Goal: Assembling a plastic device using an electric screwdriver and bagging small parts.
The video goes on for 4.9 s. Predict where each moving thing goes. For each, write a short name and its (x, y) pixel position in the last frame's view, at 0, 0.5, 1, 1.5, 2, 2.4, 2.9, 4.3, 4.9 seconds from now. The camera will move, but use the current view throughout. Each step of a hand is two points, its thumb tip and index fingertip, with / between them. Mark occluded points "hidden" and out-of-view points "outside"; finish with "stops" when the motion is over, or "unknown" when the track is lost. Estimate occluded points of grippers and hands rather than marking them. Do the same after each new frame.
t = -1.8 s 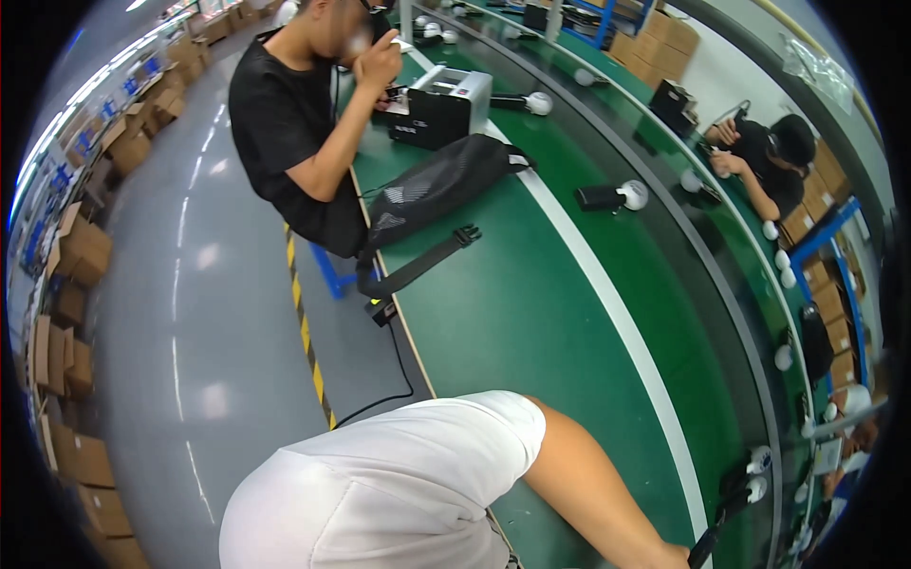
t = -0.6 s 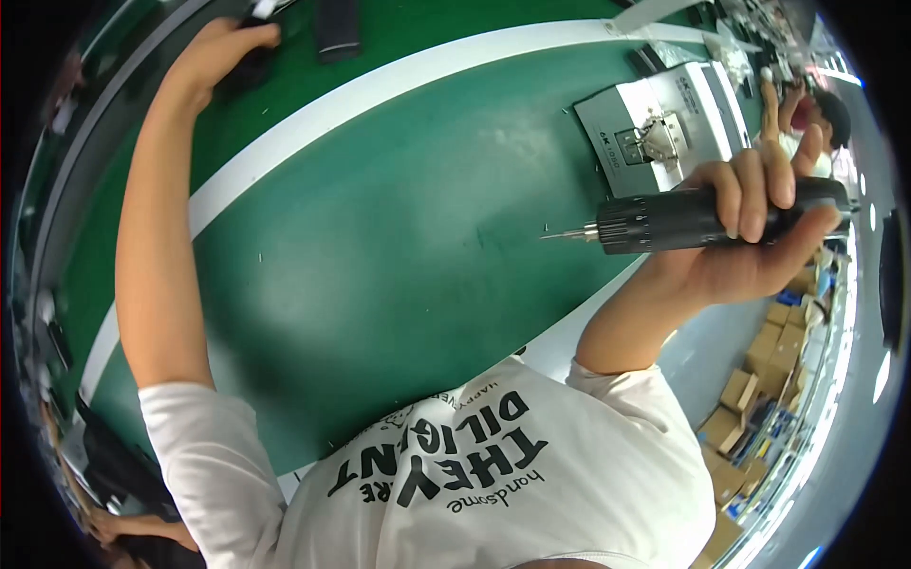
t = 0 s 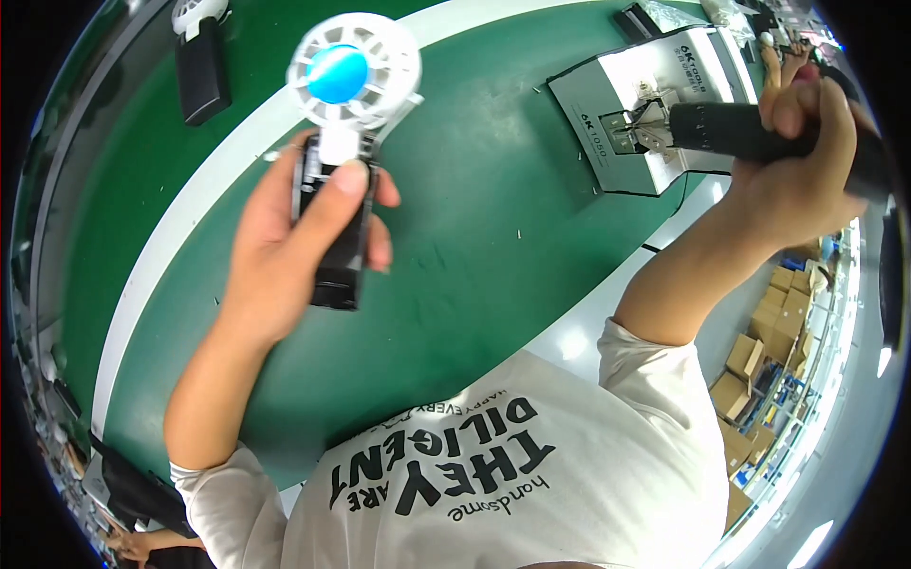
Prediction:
black electric screwdriver: (769, 138) (700, 165) (576, 216) (520, 230) (747, 126) (775, 183) (762, 184) (736, 165) (749, 170)
handheld fan with white head and black handle: (339, 164) (418, 168) (433, 159) (425, 161) (405, 169) (400, 169) (401, 173) (394, 164) (385, 175)
left hand: (356, 173)/(361, 141) (424, 183)/(423, 169) (443, 189)/(432, 170) (447, 184)/(418, 158) (424, 185)/(411, 157) (419, 185)/(405, 153) (418, 191)/(402, 155) (414, 175)/(404, 149) (411, 192)/(399, 158)

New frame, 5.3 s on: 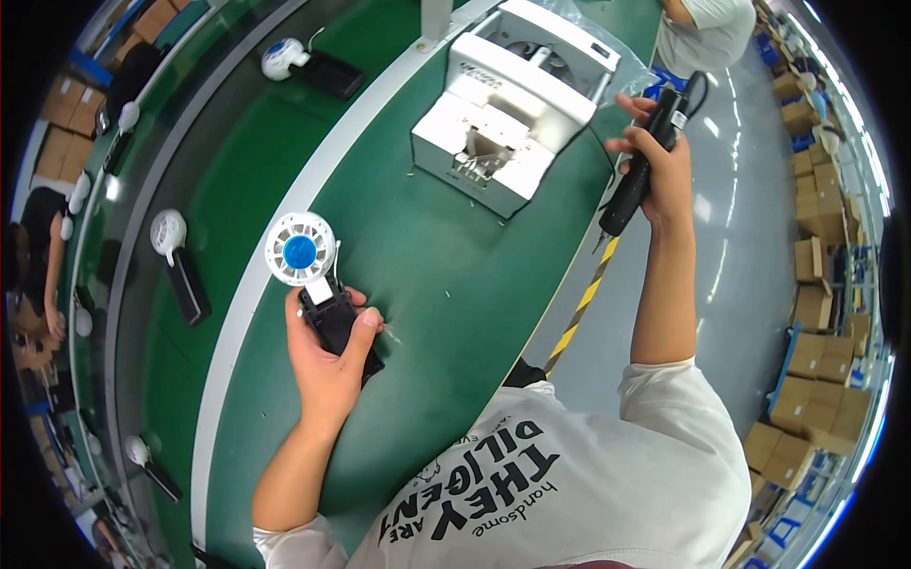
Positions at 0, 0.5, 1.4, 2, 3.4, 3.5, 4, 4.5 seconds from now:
black electric screwdriver: (645, 159) (623, 131) (633, 128) (575, 92) (377, 293) (363, 311) (579, 107) (660, 147)
handheld fan with white head and black handle: (320, 294) (324, 295) (315, 287) (310, 294) (355, 277) (347, 275) (326, 286) (318, 290)
left hand: (369, 311)/(335, 284) (362, 308)/(334, 288) (337, 291)/(334, 281) (338, 298)/(339, 280) (372, 301)/(361, 281) (364, 293)/(356, 275) (355, 296)/(345, 267) (364, 313)/(333, 273)
right hand: (635, 131)/(637, 104) (608, 96)/(600, 87) (696, 75)/(676, 66) (598, 0)/outside (331, 341)/(383, 334) (337, 415)/(351, 354) (627, 9)/(635, 62) (804, 135)/(784, 119)

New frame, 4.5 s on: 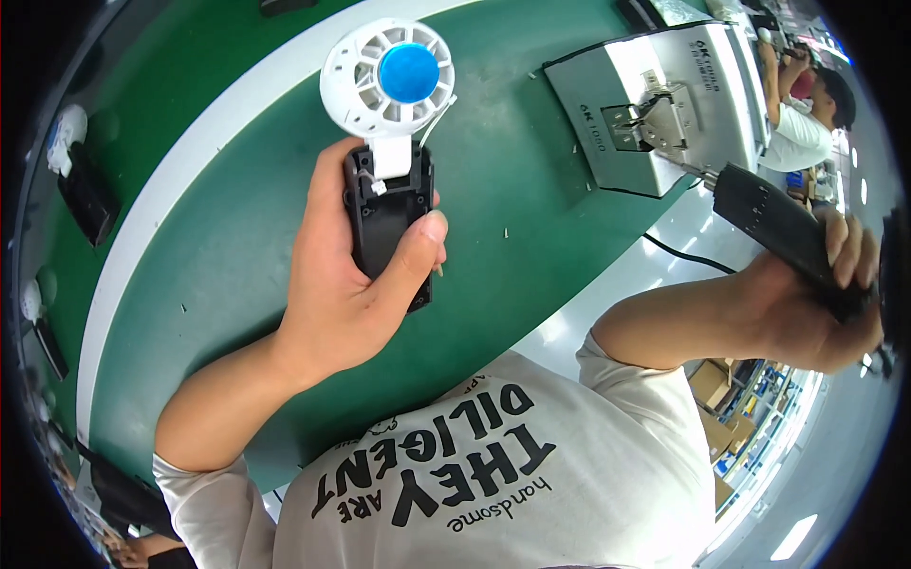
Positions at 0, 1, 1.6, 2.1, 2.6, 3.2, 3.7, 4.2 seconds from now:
black electric screwdriver: (794, 242) (730, 249) (521, 131) (535, 118) (550, 103) (532, 173) hidden hidden
handheld fan with white head and black handle: (391, 165) (373, 142) (383, 115) (383, 115) (420, 90) (168, 173) stops
left hand: (434, 225)/(397, 148) (329, 166)/(300, 149) (382, 345)/(396, 335) (358, 278)/(378, 262) (377, 129)/(393, 59) (256, 319)/(165, 292) (289, 323)/(202, 273) (484, 286)/(479, 273)
right hand: (873, 317)/(868, 299) (728, 214)/(745, 219) (519, 110)/(528, 112) (534, 58)/(537, 58) (558, 80)/(565, 75) (521, 132)/(532, 127) (339, 149)/(344, 135) unknown

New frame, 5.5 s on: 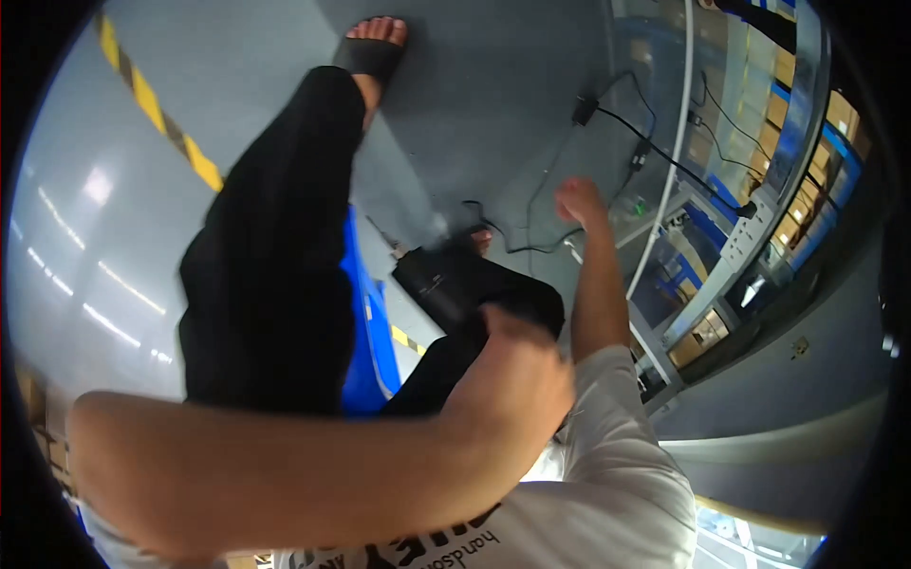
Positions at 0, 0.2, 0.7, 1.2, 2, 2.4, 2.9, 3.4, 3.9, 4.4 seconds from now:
black electric screwdriver: (463, 306) (402, 346) (379, 408) (340, 395) (372, 344) (374, 341) (385, 329) (455, 286) (478, 337) (484, 346)
black power adapter: (585, 110) (585, 110) (575, 108) (601, 204) (717, 252) (714, 254) (724, 243) (719, 248) hidden hidden
left hand: (554, 320)/(566, 290) (538, 309)/(546, 284) (492, 297)/(494, 277) (503, 379)/(510, 356) (443, 419)/(450, 385) (421, 415)/(425, 377) (422, 404)/(434, 367) (436, 365)/(456, 333) (462, 343)/(492, 321) (539, 391)/(550, 378)
right hand: (553, 194)/(555, 200) (565, 155)/(570, 154) (577, 115)/(594, 116) (610, 205)/(604, 207) (726, 235)/(719, 259) (719, 229)/(718, 268) (715, 216)/(719, 259) (574, 263)/(583, 261) (335, 309)/(325, 312) (444, 263)/(428, 247)

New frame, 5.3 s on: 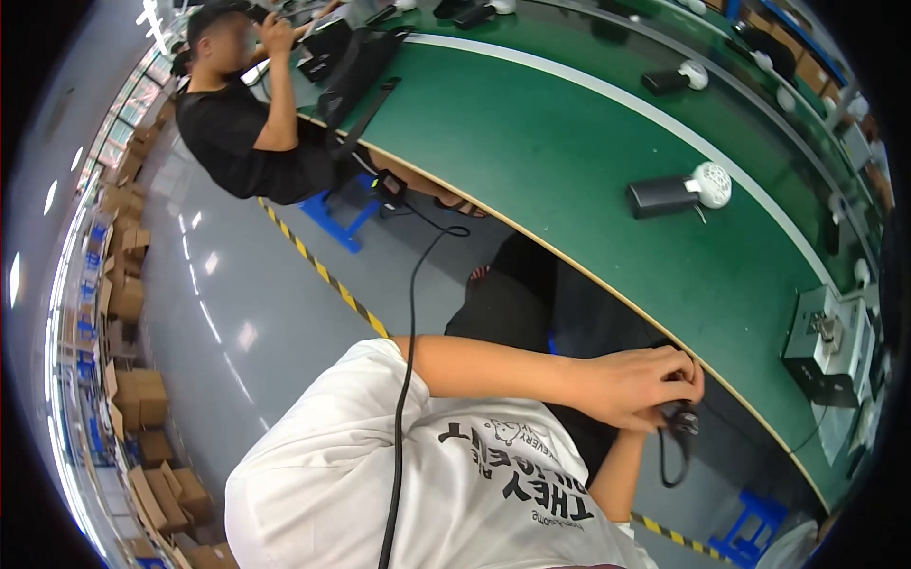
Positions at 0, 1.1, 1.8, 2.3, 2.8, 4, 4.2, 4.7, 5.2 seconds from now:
black electric screwdriver: (675, 405) outside (855, 379) (812, 501) (843, 453) (816, 320) (811, 303) (795, 285) (789, 253)
handheld fan with white head and black handle: (680, 191) (680, 191) (680, 191) (680, 191) (684, 191) (749, 271) (751, 271) (745, 272) (751, 280)
left hand: (645, 423)/(676, 403) (414, 282)/(428, 275) (446, 328)/(452, 341) (460, 308)/(462, 312) (676, 210)/(684, 170) (753, 229)/(755, 273) (755, 229)/(757, 274) (748, 226)/(752, 281) (756, 236)/(757, 275)
right hand: (667, 377)/(679, 376) outside unknown

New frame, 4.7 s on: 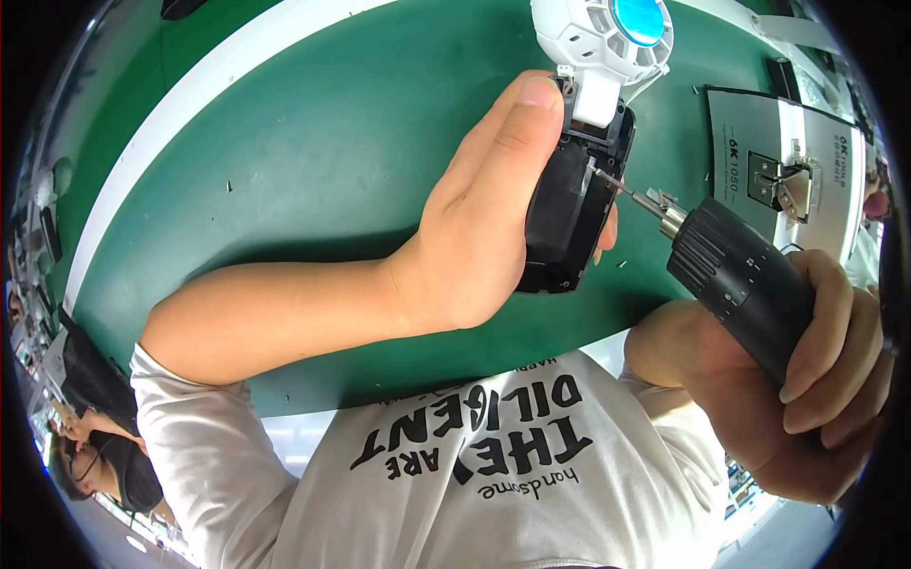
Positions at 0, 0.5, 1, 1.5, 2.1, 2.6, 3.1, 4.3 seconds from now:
black electric screwdriver: (762, 302) (747, 283) (880, 283) (791, 286) (795, 270) (832, 358) (815, 353) (863, 310)
handheld fan with white head and black handle: (589, 131) (612, 138) (566, 115) (591, 106) (599, 112) outside outside outside
left hand: (528, 67)/(619, 162) (576, 99)/(624, 139) (566, 46)/(624, 122) (545, 44)/(624, 108) (584, 43)/(616, 116) outside (503, 370)/(509, 362) (88, 128)/(77, 133)

